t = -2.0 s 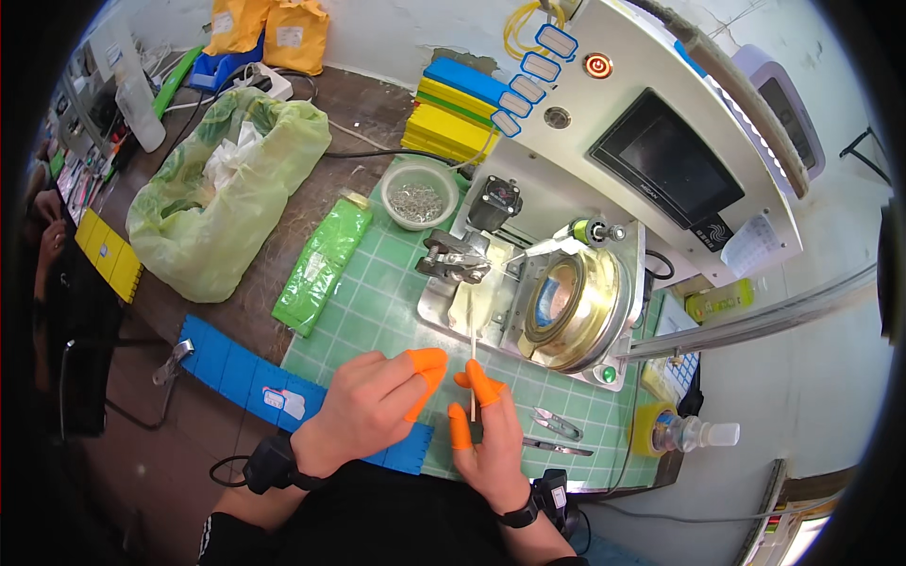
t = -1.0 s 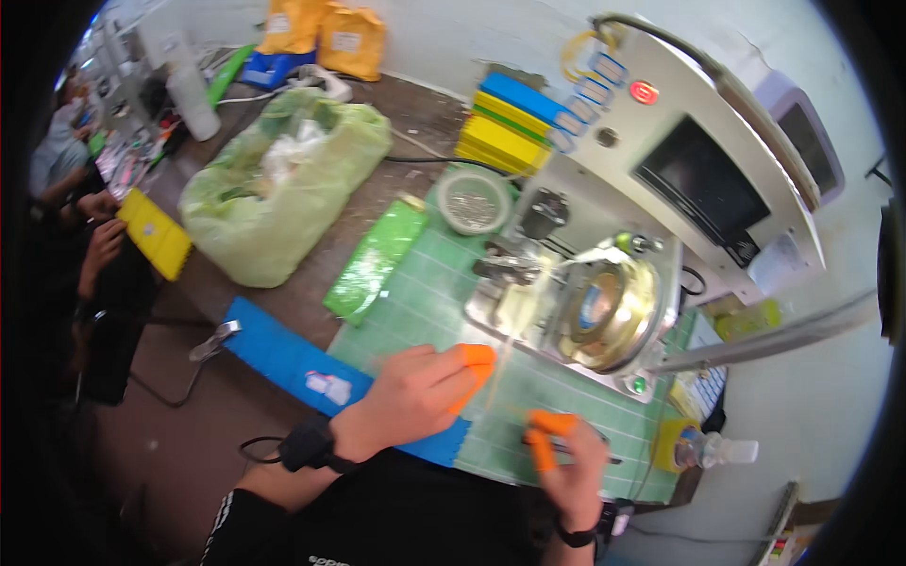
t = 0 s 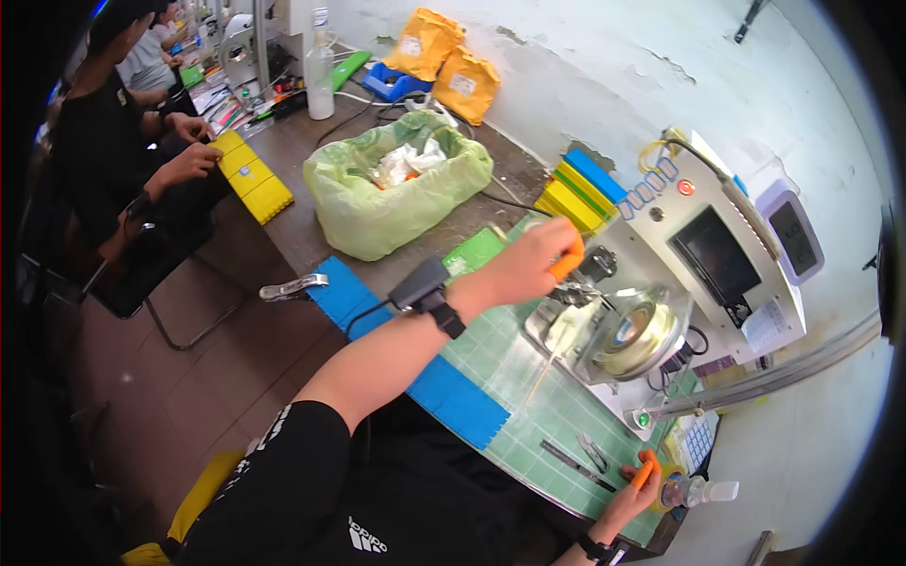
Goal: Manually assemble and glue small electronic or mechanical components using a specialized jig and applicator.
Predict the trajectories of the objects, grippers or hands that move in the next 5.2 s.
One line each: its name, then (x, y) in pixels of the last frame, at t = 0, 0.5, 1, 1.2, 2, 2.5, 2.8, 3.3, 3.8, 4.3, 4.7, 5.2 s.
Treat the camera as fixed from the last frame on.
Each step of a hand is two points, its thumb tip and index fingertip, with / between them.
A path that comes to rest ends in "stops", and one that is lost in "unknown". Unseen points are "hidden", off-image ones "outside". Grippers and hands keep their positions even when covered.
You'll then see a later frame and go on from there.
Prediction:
left hand: (570, 260)/(574, 251) (564, 274)/(573, 265) (545, 262)/(551, 257) (543, 253)/(546, 248) (550, 264)/(559, 260) (556, 261)/(561, 257) (559, 264)/(562, 259) (556, 263)/(561, 259) (557, 261)/(562, 256) (569, 266)/(572, 260) stops
right hand: (649, 465)/(647, 454) (647, 462)/(642, 454) (631, 464)/(631, 455) (627, 459)/(626, 450) (632, 465)/(629, 456) (634, 462)/(631, 454) (635, 463)/(632, 454) (644, 466)/(629, 456) (647, 464)/(629, 454) (661, 463)/(641, 456) stops

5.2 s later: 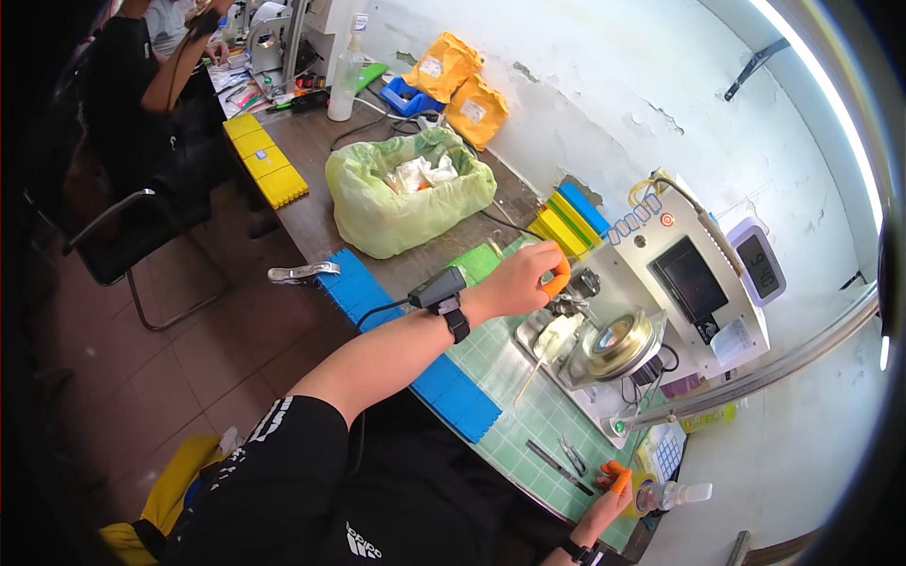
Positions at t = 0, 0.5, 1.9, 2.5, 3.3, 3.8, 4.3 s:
small metal thread snips: (572, 454) (572, 454) (569, 454) (566, 456) (558, 444) (570, 342) (578, 337)
left hand: (558, 279)/(559, 276) (556, 283)/(559, 279) (545, 282)/(556, 279) (561, 296)/(570, 291) (577, 314)/(578, 310) stops
right hand: (629, 473)/(611, 466) (624, 472)/(608, 465) (568, 465)/(577, 451) (567, 473)/(577, 458) (552, 450)/(549, 436) (577, 352)/(553, 350) (583, 353)/(562, 344)

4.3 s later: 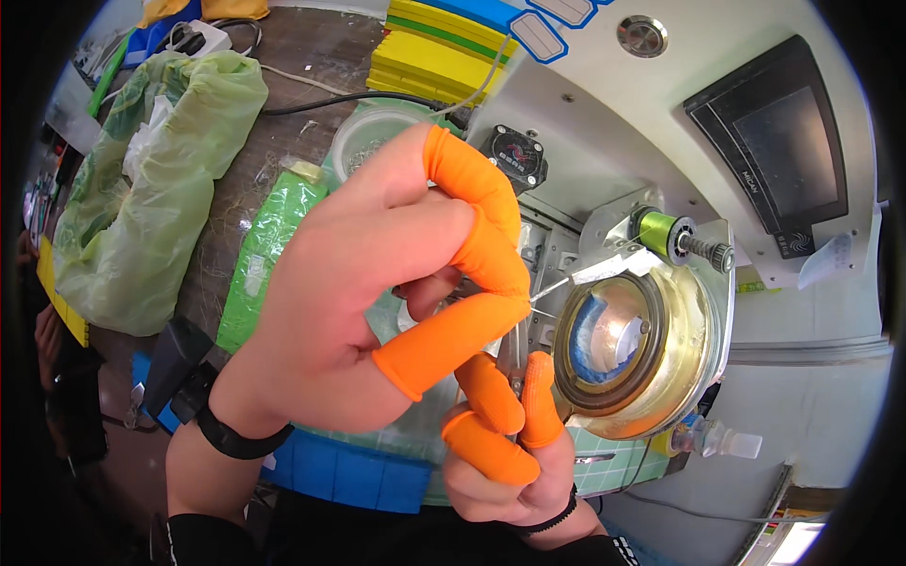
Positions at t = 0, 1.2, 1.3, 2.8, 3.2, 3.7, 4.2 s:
small metal thread snips: (515, 361) (589, 427) (586, 426) (585, 441) stops
thin line with small metal hook: hidden hidden hidden hidden hidden (422, 247) (480, 354)
left hand: (480, 314)/(478, 302) (235, 237)/(243, 228) (238, 262)/(247, 254) (379, 250)/(419, 202) (408, 285)/(410, 283) (440, 305)/(447, 284) (453, 346)/(449, 348)
right hand: (544, 350)/(478, 398) (597, 441)/(596, 417) (593, 442)/(593, 417) (385, 270)/(417, 217) (398, 277)/(409, 233) (392, 280)/(427, 223) (465, 391)/(425, 381)

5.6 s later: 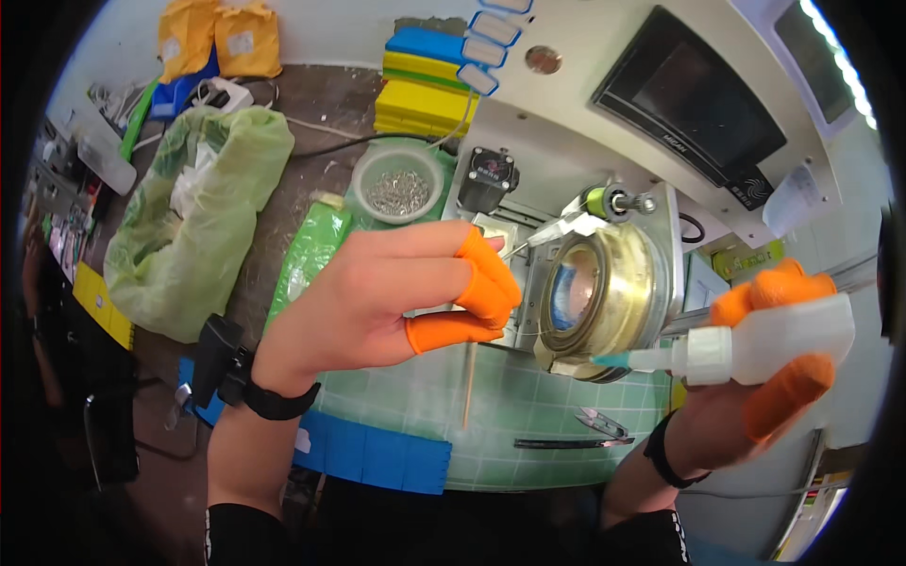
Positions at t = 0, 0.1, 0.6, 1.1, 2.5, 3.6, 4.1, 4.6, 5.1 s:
white needle-tip glue bottle: (764, 342) (741, 298) (724, 302) (705, 300) (775, 405) (753, 422) stops
long black tweezers: (572, 443) (572, 443) (572, 443) (572, 443) (572, 443) (590, 442) (768, 384) (679, 364) (674, 365)
thin line with small metal hook: (517, 323) (520, 330) (521, 329) (519, 328) hidden (534, 322) (538, 324) (527, 312) (524, 322)
left hand: (480, 332)/(482, 315) (487, 327)/(488, 310) (488, 331)/(485, 315) (488, 332)/(484, 317) (419, 301)/(410, 283) (496, 331)/(494, 308) stops
right hand: (831, 373)/(772, 282) (806, 320)/(737, 237) (791, 294)/(724, 233) (744, 322)/(732, 238) (763, 399)/(769, 394) (599, 475)/(593, 453) (708, 392)/(752, 319) (551, 355)/(601, 315) (538, 361)/(586, 314)

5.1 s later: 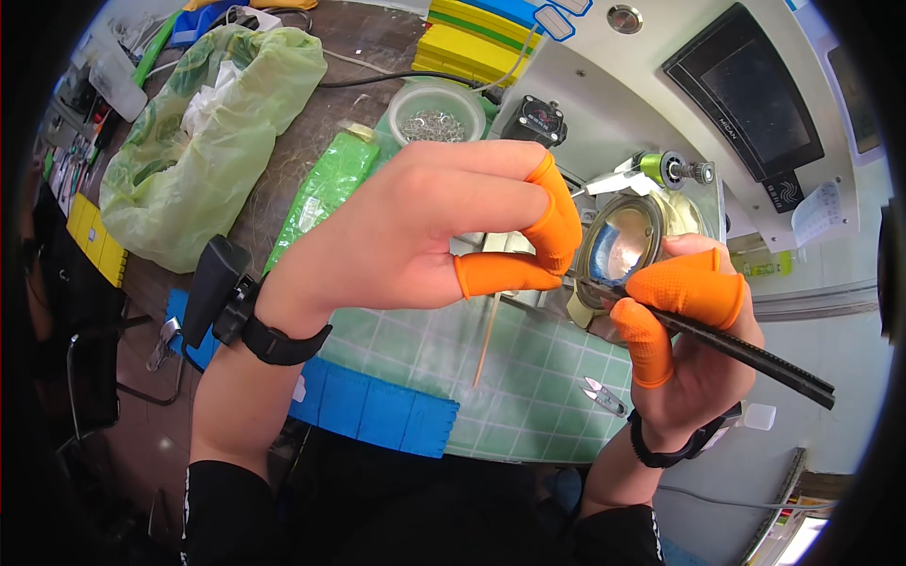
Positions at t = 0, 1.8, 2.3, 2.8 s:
long black tweezers: (719, 340) hidden hidden (614, 543)
left hand: (537, 286)/(536, 260) (605, 266)/(599, 268) (76, 311)/(70, 300) unknown

